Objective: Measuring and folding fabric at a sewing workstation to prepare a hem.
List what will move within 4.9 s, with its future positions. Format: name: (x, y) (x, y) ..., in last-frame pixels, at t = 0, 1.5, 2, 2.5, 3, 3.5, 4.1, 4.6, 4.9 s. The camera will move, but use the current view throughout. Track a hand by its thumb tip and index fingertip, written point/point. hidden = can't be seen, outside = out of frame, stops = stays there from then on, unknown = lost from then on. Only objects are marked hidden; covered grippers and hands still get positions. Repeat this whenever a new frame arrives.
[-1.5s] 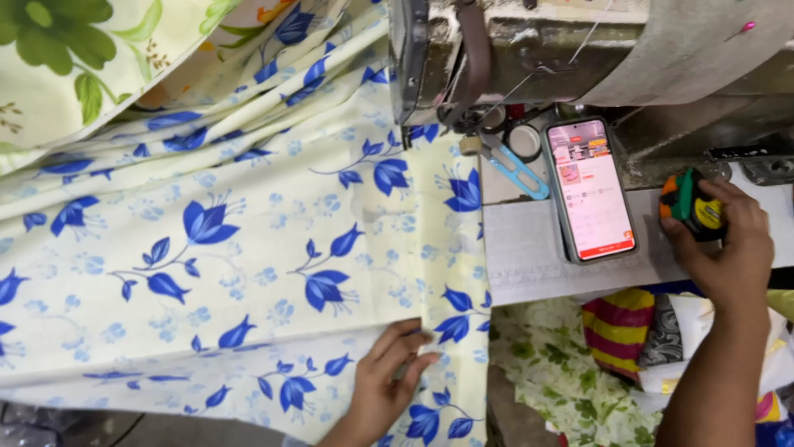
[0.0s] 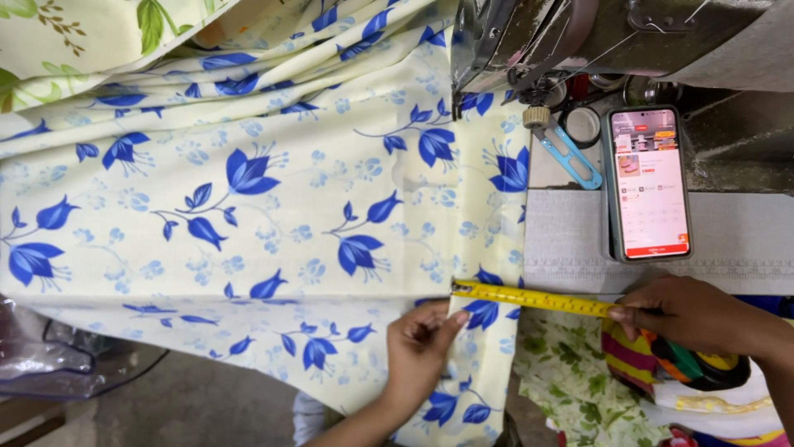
green and orange tape measure with yellow blade: (680, 353) (682, 348) (544, 407) (548, 407) (530, 402) (557, 388) (677, 331) stops
left hand: (465, 317)/(467, 305) (450, 312)/(450, 307) (485, 185)/(457, 171) (472, 250)/(459, 226) (434, 304)/(462, 274) (455, 285)/(449, 277) (460, 277)/(468, 226) (464, 278)/(469, 229) (455, 276)/(465, 224)
right hand: (612, 314)/(626, 340) (608, 314)/(632, 336) (505, 374)/(519, 392) (508, 376)/(486, 379) (506, 362)/(483, 371) (534, 356)/(515, 358) (605, 290)/(608, 319) (610, 290)/(618, 319) (609, 289)/(617, 313)

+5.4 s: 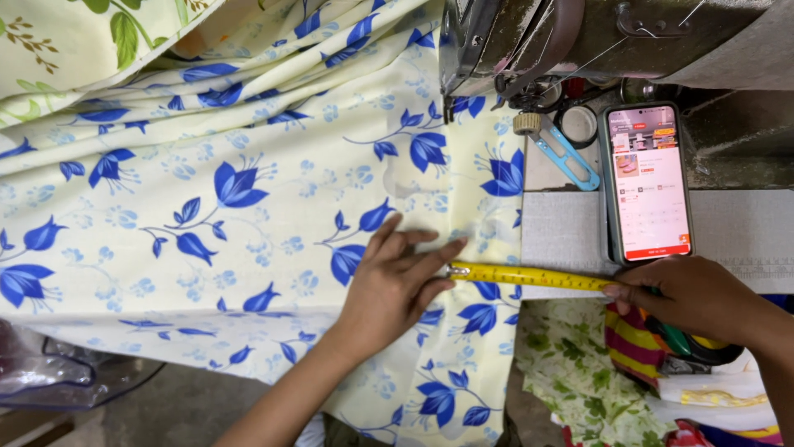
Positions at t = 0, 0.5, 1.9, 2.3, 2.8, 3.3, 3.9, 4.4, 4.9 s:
green and orange tape measure with yellow blade: (686, 343) (686, 345) (767, 254) (752, 245) stops
cream fabric with blue flowers: (288, 232) (289, 233) (289, 233) (289, 233) (291, 235) (288, 228) (318, 225) (319, 221) (320, 201)
left hand: (455, 283)/(461, 241) (458, 296)/(454, 231) (456, 297)/(461, 250) (454, 297)/(463, 244) (426, 259)/(459, 237) (439, 74)/(449, 68) (457, 78)/(462, 85) (424, 74)/(448, 66) (436, 69)/(460, 54)
right hand: (611, 293)/(619, 313) (608, 298)/(617, 316) (681, 264)/(708, 227) (497, 359)/(461, 290) (453, 310)/(435, 290) (490, 313)/(445, 301) (477, 314)/(440, 298) (483, 316)/(440, 298) (470, 358)/(442, 279)

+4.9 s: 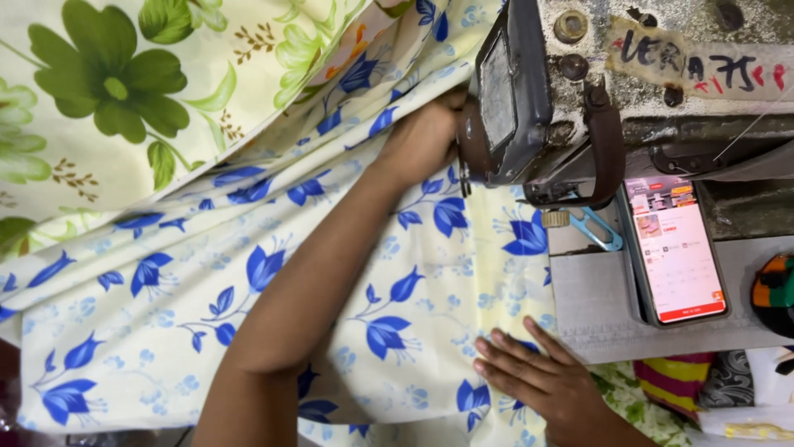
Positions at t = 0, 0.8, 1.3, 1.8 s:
cream fabric with blue flowers: (347, 292) (355, 258) (358, 229) (362, 224)
left hand: (446, 142)/(470, 127) (458, 74)/(476, 68) (475, 19)/(486, 33) outside
right hand: outside/(476, 363) (538, 337)/(471, 304) (541, 290)/(468, 264) (515, 261)/(464, 241)

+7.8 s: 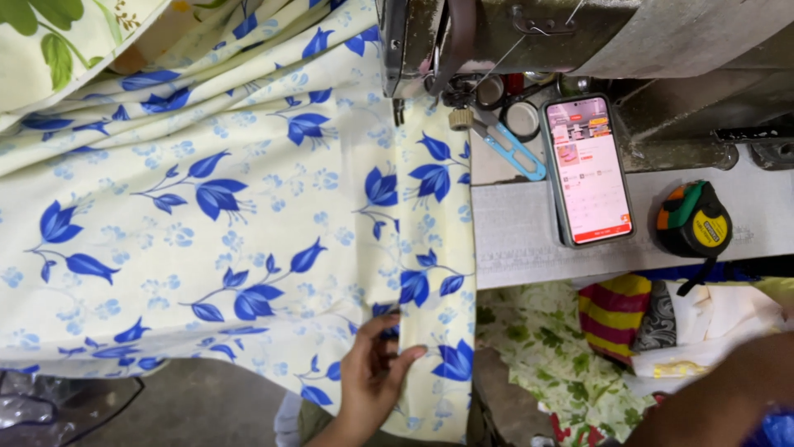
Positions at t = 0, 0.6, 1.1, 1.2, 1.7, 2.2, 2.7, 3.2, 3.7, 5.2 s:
green and orange tape measure with yellow blade: (692, 220) (692, 220) (695, 231) (686, 263) (508, 417) (583, 395) (622, 323) (631, 321) stops
cream fabric with blue flowers: (261, 223) (262, 225) (263, 227) (256, 231) (250, 230) (237, 236) (228, 246) (237, 244) stops
left hand: (420, 352)/(397, 322) (419, 353)/(415, 338) (402, 357)/(401, 339) (397, 366)/(393, 348) (475, 429)/(466, 392) (392, 365)/(369, 343) (398, 352)/(412, 312) (425, 349)/(444, 324) (413, 342)/(444, 326) (412, 353)/(415, 367)
right hand: (771, 283)/(769, 274) (626, 271)/(611, 235) (661, 248)/(725, 189) (644, 290)/(757, 216) (589, 404)/(506, 359) (555, 353)/(554, 371) (573, 278)/(589, 308) (578, 280)/(576, 286) (582, 284)/(582, 275) (582, 283)/(580, 284)

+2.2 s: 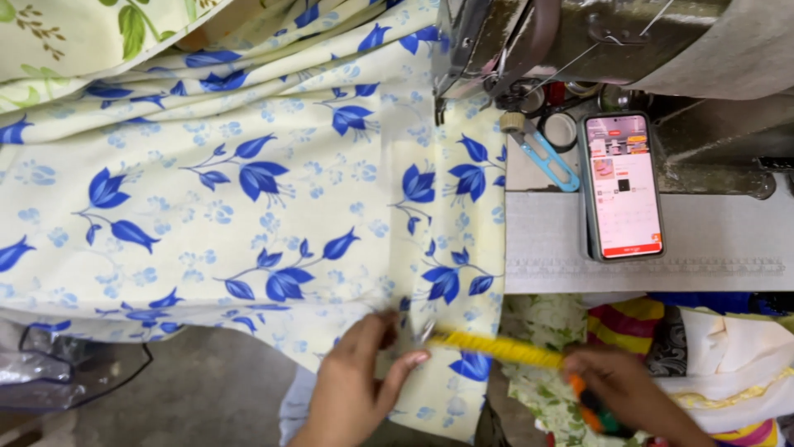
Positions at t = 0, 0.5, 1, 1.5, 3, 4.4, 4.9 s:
green and orange tape measure with yellow blade: (598, 407) (645, 338) (654, 338) (657, 339) (658, 336) (524, 334) (528, 320)
cream fabric with blue flowers: (285, 211) (273, 221) (279, 221) (282, 219) (279, 218) (265, 212) (268, 195)
left hand: (421, 354)/(397, 330) (427, 341)/(440, 304) (453, 342)/(468, 322) (439, 334)/(467, 323) (435, 346)/(436, 360) (129, 227)/(121, 172) (149, 192)/(140, 141)
right hand: (575, 362)/(572, 380) (601, 288)/(615, 320) (604, 291)/(601, 298) (608, 296)/(607, 287) (608, 294)/(605, 297) (439, 344)/(438, 326) (443, 317)/(445, 285)

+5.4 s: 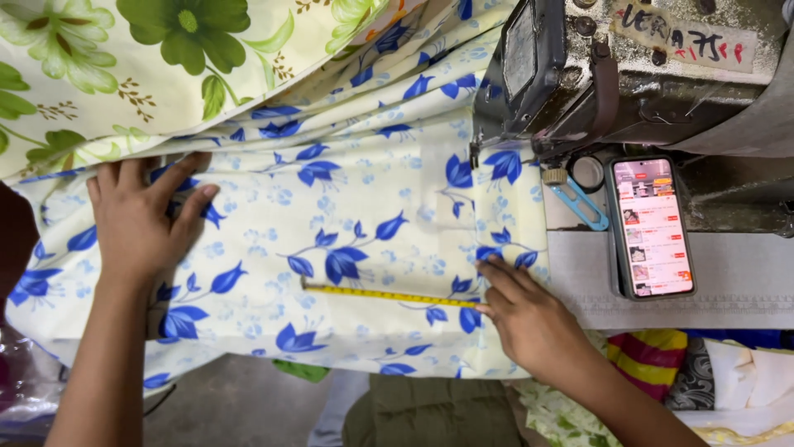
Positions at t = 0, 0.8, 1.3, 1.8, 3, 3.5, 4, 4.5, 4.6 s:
green and orange tape measure with yellow blade: (474, 305) (468, 250) (466, 227) (462, 249) (530, 439) outside outside outside outside
cream fabric with blue flowers: (310, 230) (306, 227) (311, 228) (311, 225) (295, 240) (300, 261) (303, 265) stops
left hand: (212, 187)/(202, 156) (190, 132)/(169, 138) (186, 122)/(164, 98) (196, 126)/(163, 83) (191, 130)/(167, 129) (445, 429)/(425, 397) (448, 416)/(454, 398) (438, 417)/(448, 407) (440, 421)/(448, 407)
right hand: (485, 313)/(484, 293) (482, 256)/(483, 246) (482, 234)/(483, 232) (487, 257)/(481, 262) (511, 393)/(497, 413) (518, 404)/(504, 425) (579, 424)/outside (596, 437)/outside (594, 435)/outside

